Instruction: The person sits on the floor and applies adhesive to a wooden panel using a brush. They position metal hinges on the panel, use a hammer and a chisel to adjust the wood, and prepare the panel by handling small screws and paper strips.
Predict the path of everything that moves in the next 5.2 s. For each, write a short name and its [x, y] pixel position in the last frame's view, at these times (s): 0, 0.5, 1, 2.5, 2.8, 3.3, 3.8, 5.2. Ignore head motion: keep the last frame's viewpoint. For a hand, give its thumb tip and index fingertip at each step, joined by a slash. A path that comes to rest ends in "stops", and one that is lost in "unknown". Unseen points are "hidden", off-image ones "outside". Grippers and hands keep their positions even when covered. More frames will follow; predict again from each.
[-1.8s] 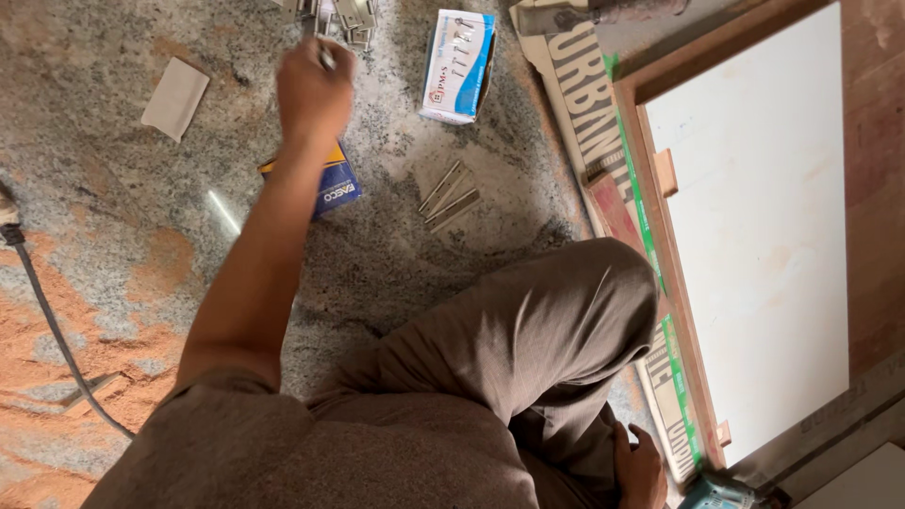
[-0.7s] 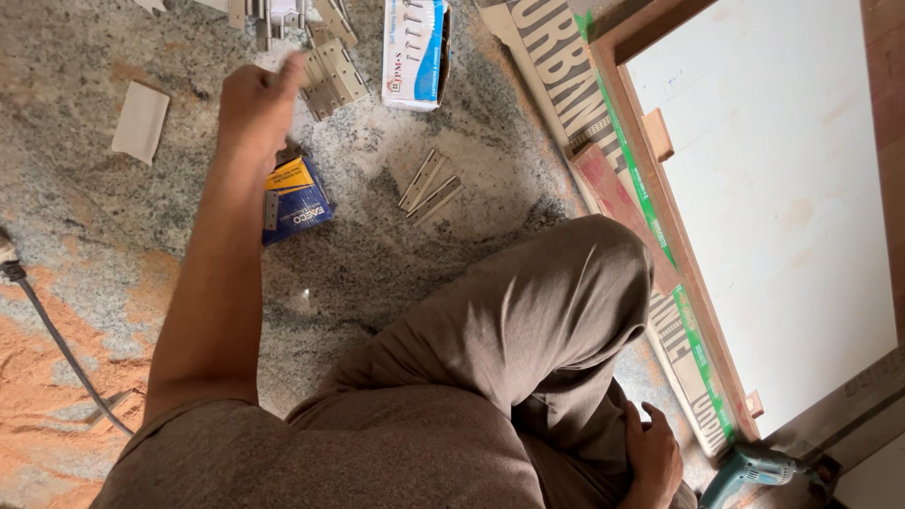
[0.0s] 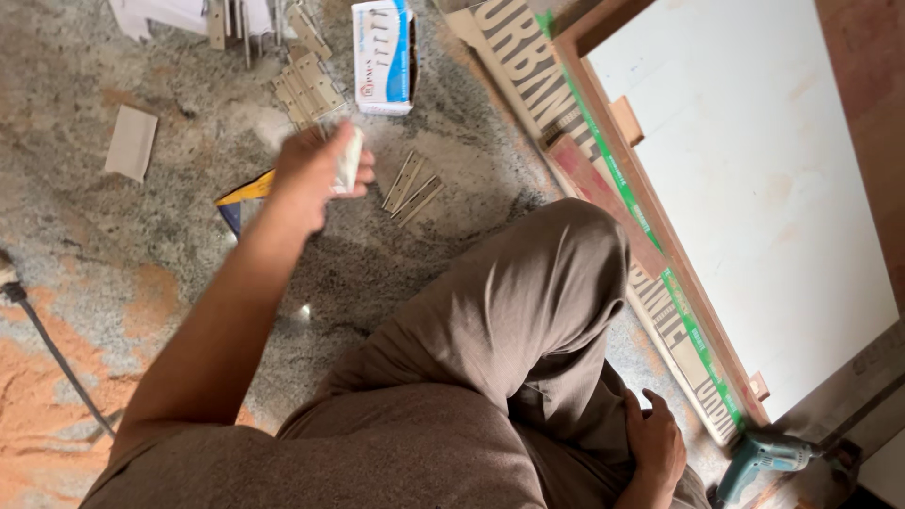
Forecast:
steel butt hinge: [348, 153] [350, 192] hidden [789, 409] [765, 388] hidden hidden hidden
steel butt hinge: [345, 167] [367, 190] [406, 238] hidden hidden hidden hidden hidden
left hand: [346, 124]/[356, 139] [351, 156]/[355, 162] [542, 242]/[543, 257] [728, 343]/[710, 327] [725, 348]/[707, 330] unknown
right hand: [629, 391]/[649, 392] [631, 394]/[651, 392] [630, 394]/[650, 386] [790, 418]/[793, 422] [767, 398]/[770, 400] [702, 454]/[739, 458] outside outside

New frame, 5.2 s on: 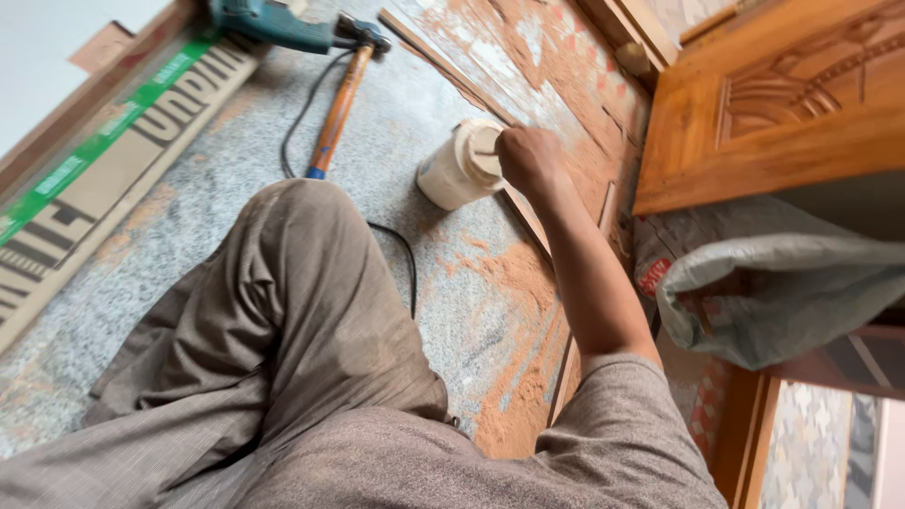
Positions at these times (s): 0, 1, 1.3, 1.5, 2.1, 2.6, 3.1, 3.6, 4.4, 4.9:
flat glue applicator stick: [489, 153] [535, 191] [545, 200] [482, 130] [154, 56] [144, 71] [158, 55] [128, 75] [148, 65] [138, 82]
right hand: [511, 149]/[514, 156] [560, 211]/[552, 206] [573, 221]/[566, 217] [512, 172]/[508, 159] [222, 86]/[202, 65] [209, 98]/[193, 86] [222, 93]/[205, 75] [200, 114]/[178, 93] [211, 110]/[195, 87] [205, 129]/[186, 106]

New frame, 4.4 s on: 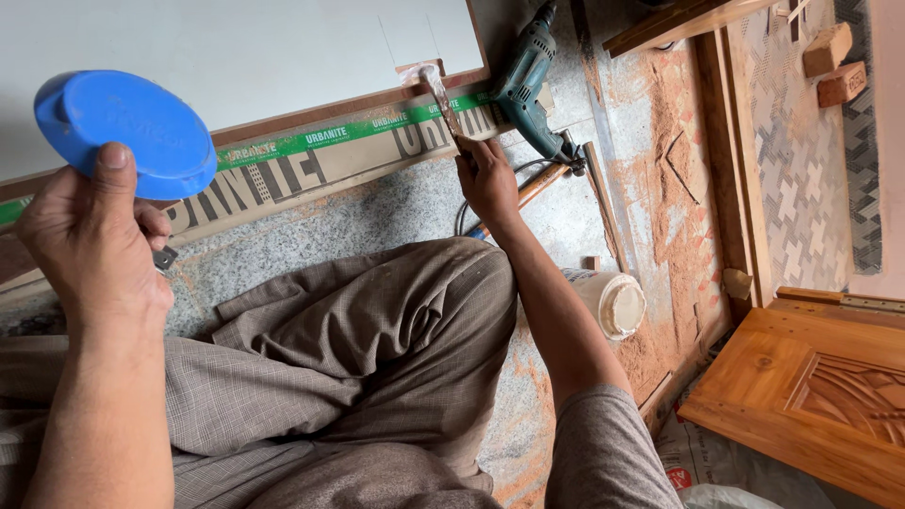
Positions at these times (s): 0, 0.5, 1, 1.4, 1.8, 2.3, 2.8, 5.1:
flat glue applicator stick: [445, 107] [436, 118] [450, 103] [447, 124] [422, 107] [444, 105] [451, 107] [660, 315]
steel butt hinge: [164, 257] [165, 257] [165, 258] [167, 263] [165, 255] [173, 260] [168, 258] outside
left hand: [122, 148]/[139, 181] [123, 155]/[145, 192] [122, 154]/[144, 190] [123, 158]/[147, 195] [124, 150]/[147, 184] [135, 159]/[155, 200] [126, 149]/[145, 183] outside
right hand: [459, 159]/[461, 138] [451, 172]/[452, 150] [461, 153]/[464, 136] [457, 175]/[458, 156] [438, 168]/[438, 147] [454, 154]/[456, 137] [459, 163]/[462, 143] [642, 342]/[636, 328]

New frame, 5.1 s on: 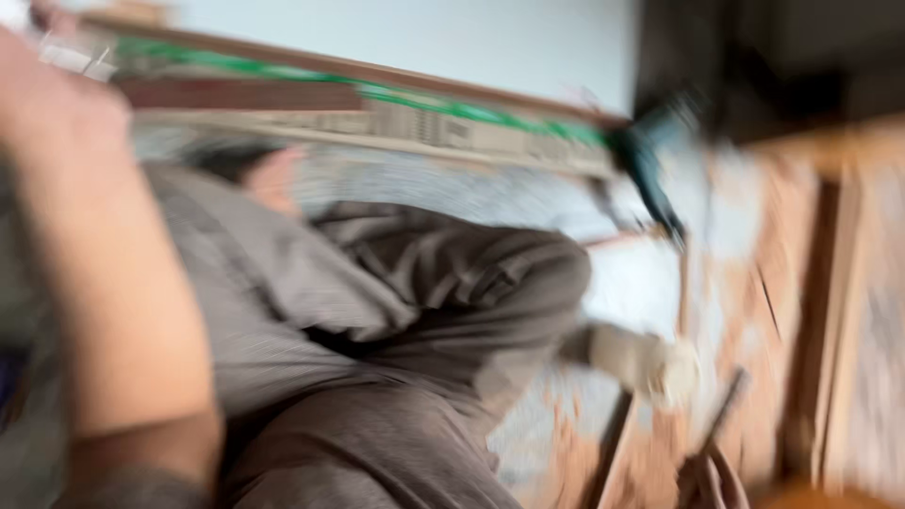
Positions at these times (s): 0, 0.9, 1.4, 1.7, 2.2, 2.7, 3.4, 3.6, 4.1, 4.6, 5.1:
flat glue applicator stick: [724, 410] [167, 73] [182, 73] [156, 62] [177, 83] [147, 66] [183, 87] [169, 74] [172, 66] [169, 91] [186, 82]
steel butt hinge: [78, 57] outside outside outside outside outside outside outside outside outside outside
right hand: [697, 429]/[693, 415] [207, 134]/[196, 104] [218, 141]/[212, 113] [194, 132]/[187, 102] [197, 150]/[193, 107] [179, 148]/[176, 104] [187, 150]/[196, 110] [176, 147]/[184, 103] [185, 137]/[194, 96] [179, 153]/[175, 101] [200, 153]/[199, 111]

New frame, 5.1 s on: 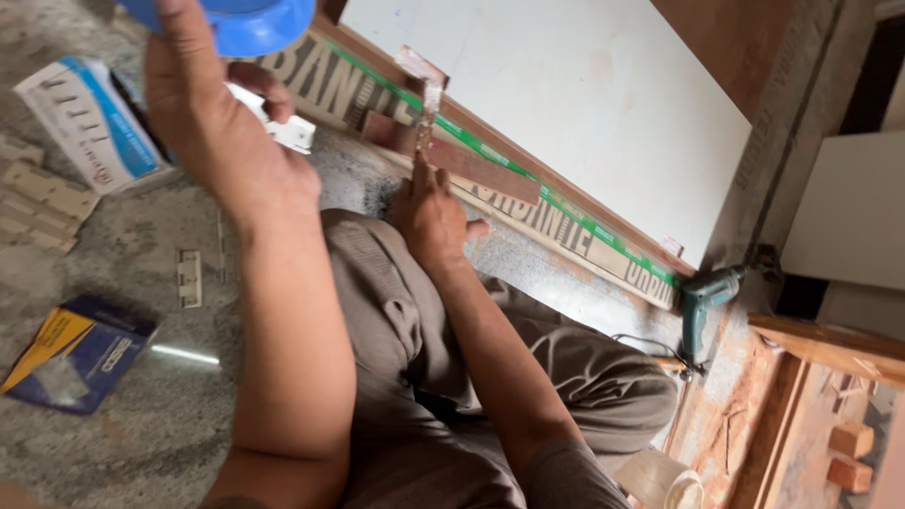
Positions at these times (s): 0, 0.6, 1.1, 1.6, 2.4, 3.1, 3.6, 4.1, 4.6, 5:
blue plastic jar lid: [233, 21] outside [432, 12] [520, 78] [764, 484] [690, 504] stops
flat glue applicator stick: [427, 124] [447, 128] [636, 177] [676, 242] outside [671, 491] outside outside stops
steel butt hinge: [279, 124] hidden hidden hidden hidden hidden hidden [703, 398] [678, 369] [669, 354]
left hand: [168, 19]/[213, 18] [184, 11]/outside [436, 71]/[418, 63] [491, 127]/[481, 115] [741, 472]/[733, 465] [687, 499]/[673, 475] [710, 381]/[700, 417] [726, 390]/[716, 380] [681, 380]/[684, 375] [665, 361]/[685, 356]
right hand: [406, 184]/[421, 150] [428, 184]/[435, 150] [585, 232]/[589, 212] [646, 308]/[661, 282] outside outside outside [684, 408]/[688, 396] [671, 380]/[672, 372] [674, 360]/[673, 344]

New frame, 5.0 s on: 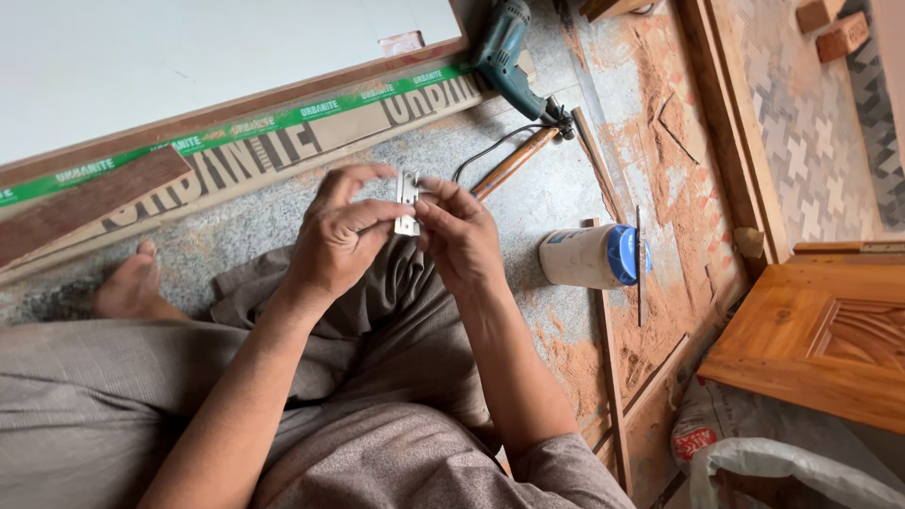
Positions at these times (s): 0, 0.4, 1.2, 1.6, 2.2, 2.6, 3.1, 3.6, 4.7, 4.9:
steel butt hinge: [407, 202] [416, 56] [403, 55] [402, 54] [405, 50] stops
left hand: [400, 217]/[402, 201] [319, 191]/[303, 186] [345, 192]/[322, 183] [344, 192]/[321, 183] [348, 189]/[323, 180] [348, 189]/[325, 179] [348, 188]/[324, 179] [350, 188]/[326, 181] [344, 188]/[316, 177] [319, 182]/[297, 167]
right hand: [429, 197]/[425, 177] [421, 59]/[424, 54] [408, 56]/[417, 58] [410, 52]/[421, 57] [415, 77]/[425, 43] [405, 82]/[390, 52] [408, 72]/[404, 58] [408, 85]/[425, 47] [417, 45]/[435, 41] [403, 28]/[421, 23]

